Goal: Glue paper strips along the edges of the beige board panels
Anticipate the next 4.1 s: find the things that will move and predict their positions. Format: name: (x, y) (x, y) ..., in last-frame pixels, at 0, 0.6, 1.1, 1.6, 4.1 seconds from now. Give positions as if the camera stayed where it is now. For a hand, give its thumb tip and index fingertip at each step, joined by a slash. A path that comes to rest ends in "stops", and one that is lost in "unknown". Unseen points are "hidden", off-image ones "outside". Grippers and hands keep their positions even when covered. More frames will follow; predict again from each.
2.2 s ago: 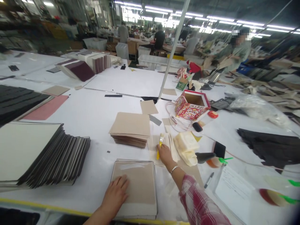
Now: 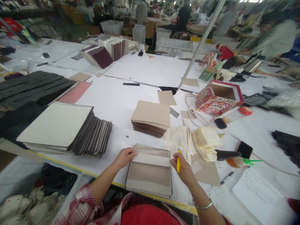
yellow-handled glue brush: (179, 162) (171, 154) (170, 153) (171, 153) (247, 183)
cream paper strip: (152, 160) (152, 153) (152, 152) (153, 152) hidden
left hand: (137, 153)/(135, 157) (138, 147)/(136, 150) stops
right hand: (172, 161)/(174, 157) (168, 153)/(169, 150) (167, 153)/(168, 149) (168, 153)/(169, 149) (242, 175)/(230, 173)

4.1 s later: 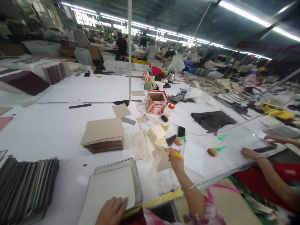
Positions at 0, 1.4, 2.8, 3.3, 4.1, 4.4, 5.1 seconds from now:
yellow-handled glue brush: (175, 153) (122, 122) (131, 130) (131, 147) (143, 180) (140, 175) (138, 174)
beige board panel: (103, 130) (103, 130) (102, 133) (92, 135) (114, 187) (116, 183) (117, 181)
right hand: (171, 149)/(168, 151) (106, 120)/(109, 122) (126, 128)/(127, 131) (127, 145)/(129, 145) (135, 181)/(140, 178) (134, 178)/(137, 175) (132, 175)/(135, 172)

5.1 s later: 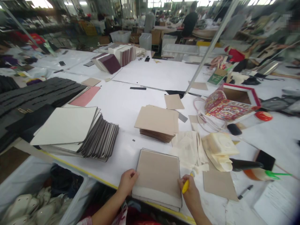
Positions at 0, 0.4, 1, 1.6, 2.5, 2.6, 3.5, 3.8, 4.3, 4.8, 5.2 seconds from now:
yellow-handled glue brush: (187, 184) (185, 183) (183, 180) (197, 181) (197, 153) (189, 147) (214, 173) (226, 182) (198, 177) (182, 167) (181, 163)
cream paper strip: hidden hidden hidden hidden hidden hidden (194, 160) (196, 162) (161, 168) (159, 163) (158, 157)
left hand: (137, 173)/(134, 179) (139, 174)/(134, 180) (137, 171)/(135, 177) (145, 173)/(146, 165) (150, 179)/(155, 170) (149, 179)/(155, 169) (195, 165)/(190, 162) (187, 165)/(183, 160) (154, 174)/(153, 175) (146, 163)/(145, 164) (144, 154)/(141, 158)
right hand: (178, 180)/(182, 179) (180, 180)/(183, 179) (178, 178)/(181, 176) (186, 174)/(188, 167) (193, 150)/(193, 147) (187, 147)/(187, 144) (203, 166)/(204, 160) (215, 175)/(213, 169) (189, 173)/(191, 168) (175, 164)/(178, 162) (175, 160)/(178, 158)

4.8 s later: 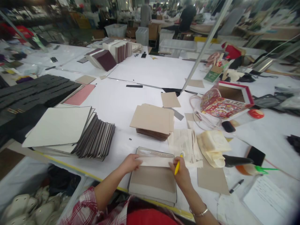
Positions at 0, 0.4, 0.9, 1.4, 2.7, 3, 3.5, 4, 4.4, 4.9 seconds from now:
yellow-handled glue brush: (178, 166) (177, 161) (176, 161) (176, 161) (207, 179) (177, 167) (175, 164) (179, 160) (178, 161) (178, 164)
cream paper strip: (156, 162) (155, 156) (155, 155) (154, 154) (157, 157) stops
left hand: (143, 161)/(142, 163) (141, 153)/(138, 157) (140, 152)/(138, 156) (139, 153)/(138, 156) (145, 158)/(141, 151) (141, 158)/(141, 153) (142, 155)/(142, 156) (157, 165)/(160, 159) (166, 161)/(169, 156) (163, 163)/(165, 156)
right hand: (171, 163)/(174, 161) (171, 159)/(175, 157) (171, 158)/(174, 156) (171, 158)/(174, 156) (204, 178)/(202, 174) (175, 165)/(175, 158) (171, 164)/(170, 159) (176, 160)/(176, 157) (175, 160)/(174, 156) (173, 160)/(175, 159)

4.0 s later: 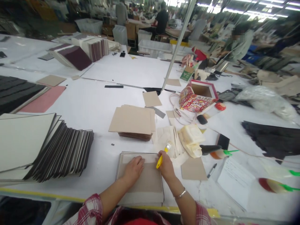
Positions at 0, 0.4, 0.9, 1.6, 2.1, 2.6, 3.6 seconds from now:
yellow-handled glue brush: (162, 158) (161, 158) (161, 162) (165, 175) (160, 165) (159, 163) (158, 161)
left hand: (142, 166)/(144, 160) (150, 161)/(153, 155) (147, 164)/(149, 157) (130, 159)/(129, 161) (124, 157)/(123, 161) (124, 155)/(123, 159) (123, 155)/(120, 157)
right hand: (159, 158)/(159, 155) (158, 158)/(157, 154) (156, 159)/(157, 157) (156, 171)/(159, 168) (155, 162)/(158, 159) (154, 160)/(157, 157) (156, 159)/(158, 155)

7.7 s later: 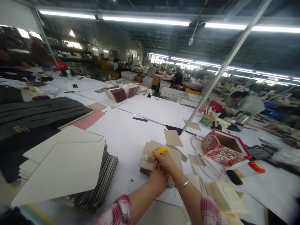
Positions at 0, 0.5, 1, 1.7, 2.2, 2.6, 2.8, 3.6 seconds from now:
yellow-handled glue brush: (157, 153) (187, 151) (211, 190) (216, 205) (210, 208) (222, 207) (215, 204) outside
beige board panel: (155, 157) (155, 157) (155, 157) (158, 162) (158, 162) (170, 149) (177, 161) outside
left hand: (169, 179)/(171, 170) (169, 178)/(169, 169) (169, 181)/(167, 168) (169, 179)/(167, 174) (171, 189)/(171, 191) (172, 149)/(172, 148) (172, 163)/(170, 159) outside
right hand: (154, 149)/(154, 152) (182, 147)/(182, 151) (204, 183)/(200, 184) (212, 198)/(204, 190) (205, 200)/(199, 194) (214, 197)/(209, 191) (207, 196)/(208, 196) outside

